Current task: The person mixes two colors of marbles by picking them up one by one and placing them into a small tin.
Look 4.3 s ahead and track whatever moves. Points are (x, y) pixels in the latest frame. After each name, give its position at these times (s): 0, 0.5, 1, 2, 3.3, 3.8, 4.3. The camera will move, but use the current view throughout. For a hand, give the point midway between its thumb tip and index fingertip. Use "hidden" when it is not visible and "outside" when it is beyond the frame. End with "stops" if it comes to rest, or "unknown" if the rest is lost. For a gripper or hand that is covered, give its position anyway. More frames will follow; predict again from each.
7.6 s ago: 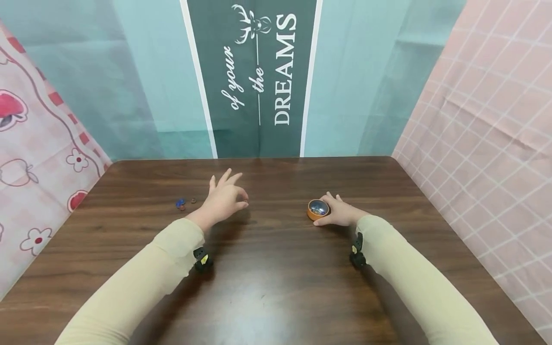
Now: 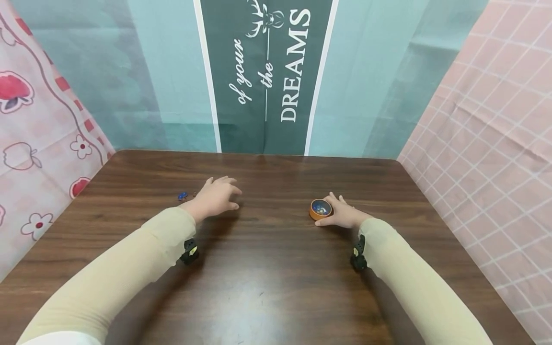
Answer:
left hand: (243, 202) (238, 201) (225, 199) (201, 198) (198, 197) (201, 197) (198, 204)

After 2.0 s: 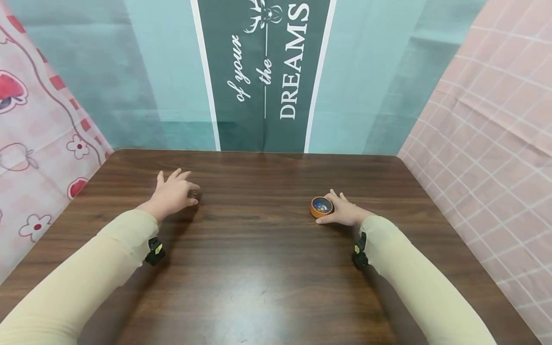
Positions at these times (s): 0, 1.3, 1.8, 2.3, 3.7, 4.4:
left hand: (200, 197) (197, 196) (200, 196) (198, 203) (197, 208) (202, 209)

